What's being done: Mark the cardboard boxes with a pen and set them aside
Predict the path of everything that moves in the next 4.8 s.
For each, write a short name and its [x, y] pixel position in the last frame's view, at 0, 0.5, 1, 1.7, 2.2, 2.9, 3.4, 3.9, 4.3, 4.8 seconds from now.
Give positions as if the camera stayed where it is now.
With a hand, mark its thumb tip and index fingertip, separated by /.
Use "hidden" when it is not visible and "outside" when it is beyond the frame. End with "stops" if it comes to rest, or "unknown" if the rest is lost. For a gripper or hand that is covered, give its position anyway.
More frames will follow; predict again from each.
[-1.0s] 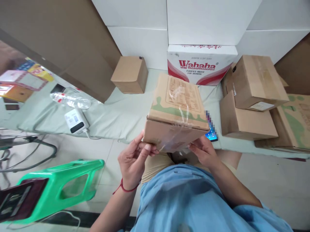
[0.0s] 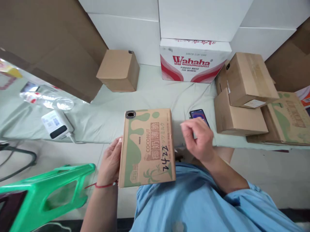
green-printed coconut cardboard box marked 2422: [147, 148] [157, 139] [165, 136] [166, 136] [165, 135] [164, 134] [165, 135] [166, 134] [166, 131] [167, 129]
pen with black tip: [192, 130] [189, 130] [191, 100] [156, 96] [160, 95] [164, 92] [165, 92] [186, 86] [215, 116] [213, 116]
black smartphone: [199, 118] [199, 118] [199, 118] [199, 118] [199, 118] [199, 118] [199, 118] [199, 118] [199, 118] [198, 111]
left hand: [126, 139]/[130, 139] [148, 141]/[136, 121] [161, 142]/[165, 127] [161, 142]/[165, 127] [161, 142]/[164, 127] [161, 141]/[163, 127] [161, 141]/[163, 127] [160, 140]/[164, 126] [162, 138]/[165, 123] [164, 136]/[168, 121]
right hand: [182, 128]/[177, 128] [190, 133]/[192, 134] [177, 103]/[177, 103] [147, 100]/[148, 105] [150, 98]/[150, 102] [157, 95]/[155, 100] [156, 99]/[157, 104] [179, 80]/[174, 80] [210, 118]/[216, 124] [208, 123]/[213, 121]

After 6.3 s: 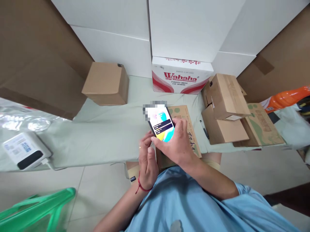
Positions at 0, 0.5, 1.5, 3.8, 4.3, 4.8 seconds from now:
green-printed coconut cardboard box marked 2422: [182, 132] [182, 132] [177, 135] [170, 137] [146, 117] [121, 97]
small plain cardboard box: [106, 83] [106, 83] hidden hidden hidden [150, 132]
black smartphone: [161, 124] [209, 115] [195, 129] [206, 130] stops
left hand: [152, 150]/[158, 137] [144, 149]/[140, 144] [149, 142]/[153, 140] unknown
right hand: [154, 137]/[170, 120] [196, 121]/[212, 114] [191, 135]/[196, 129] [178, 147]/[175, 133] unknown

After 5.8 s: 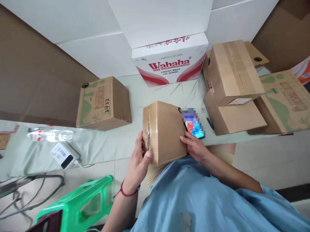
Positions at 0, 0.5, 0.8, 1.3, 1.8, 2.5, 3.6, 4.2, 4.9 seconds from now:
small plain cardboard box: [164, 132] [163, 129] [147, 136] [158, 133] [163, 130] [166, 124] [141, 130] [148, 132] [145, 144]
right hand: [179, 137]/[175, 134] [186, 146]/[180, 129] [188, 158]/[179, 147] [189, 148]/[182, 136] [187, 144]/[184, 135] [189, 150]/[185, 132] [170, 150]/[170, 122] [172, 133]/[170, 127] [175, 139]/[169, 126]

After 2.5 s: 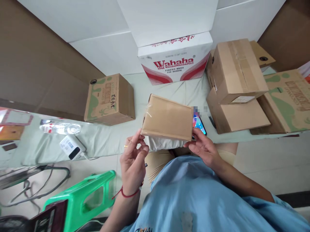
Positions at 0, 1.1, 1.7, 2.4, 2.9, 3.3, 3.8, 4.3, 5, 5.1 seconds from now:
small plain cardboard box: [168, 119] [143, 125] [150, 126] [147, 138] [158, 152] [160, 148] stops
pen with black tip: [211, 119] [211, 119] [211, 119] [211, 119] [207, 114] [209, 116] [213, 120] [188, 123] stops
left hand: [148, 146]/[141, 132] [110, 130]/[123, 128] [120, 120]/[131, 133] [123, 138]/[131, 133] [147, 150]/[147, 142] [147, 142]/[148, 139] [158, 149]/[159, 136] [169, 147]/[171, 133] stops
right hand: [189, 145]/[187, 128] [171, 145]/[172, 118] [173, 128]/[171, 123] [176, 134]/[171, 122] [208, 124]/[214, 115] [213, 123]/[213, 124] [202, 121]/[208, 124] [173, 121]/[175, 122] [177, 122]/[177, 125] [175, 121]/[175, 123]

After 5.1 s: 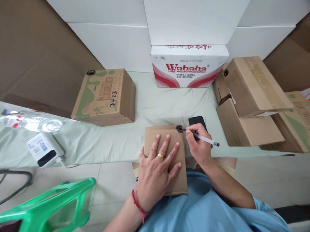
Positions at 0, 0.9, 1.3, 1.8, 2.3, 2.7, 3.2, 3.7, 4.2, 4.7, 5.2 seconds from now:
small plain cardboard box: [166, 160] [165, 160] [165, 160] [165, 159] [166, 159] [166, 156] [166, 153] [166, 150] [161, 154] [97, 165] [109, 145]
pen with black tip: [201, 137] [202, 136] [222, 127] [221, 134] stops
black smartphone: [199, 127] [199, 127] [199, 127] [198, 131] [200, 129] [193, 138] [190, 139] [203, 130] [198, 132] [199, 132] [207, 138]
left hand: [177, 161]/[179, 144] [175, 160]/[178, 143] [173, 160]/[178, 143] [173, 159]/[179, 143] [160, 167]/[161, 145] [153, 180]/[168, 161] [174, 185]/[166, 161] [186, 161]/[173, 136] [176, 156]/[167, 135] [117, 159]/[101, 147] [121, 143]/[107, 128]
right hand: [187, 131]/[186, 133] [188, 131]/[188, 135] [215, 132]/[220, 138] [194, 140]/[205, 137] [197, 137]/[208, 128] [189, 150]/[201, 133] [180, 152]/[200, 132] [197, 140]/[210, 128] [195, 142]/[204, 130] [195, 143]/[204, 130] [245, 134]/[294, 114]

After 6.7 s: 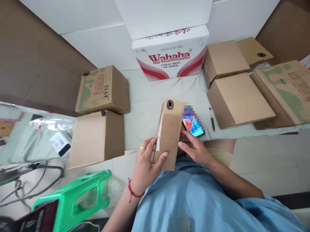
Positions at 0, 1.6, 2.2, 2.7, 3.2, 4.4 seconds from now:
taped cardboard box with white label: [168, 134] [152, 122] [155, 137] [139, 133] hidden [155, 128]
left hand: [165, 152]/[158, 138] [159, 151]/[158, 144] [143, 143]/[149, 139] [145, 142]/[154, 137] unknown
right hand: [178, 143]/[175, 133] [190, 154]/[183, 138] [196, 151]/[189, 153] [197, 140]/[194, 143] [196, 141]/[192, 143] [174, 143]/[169, 140]

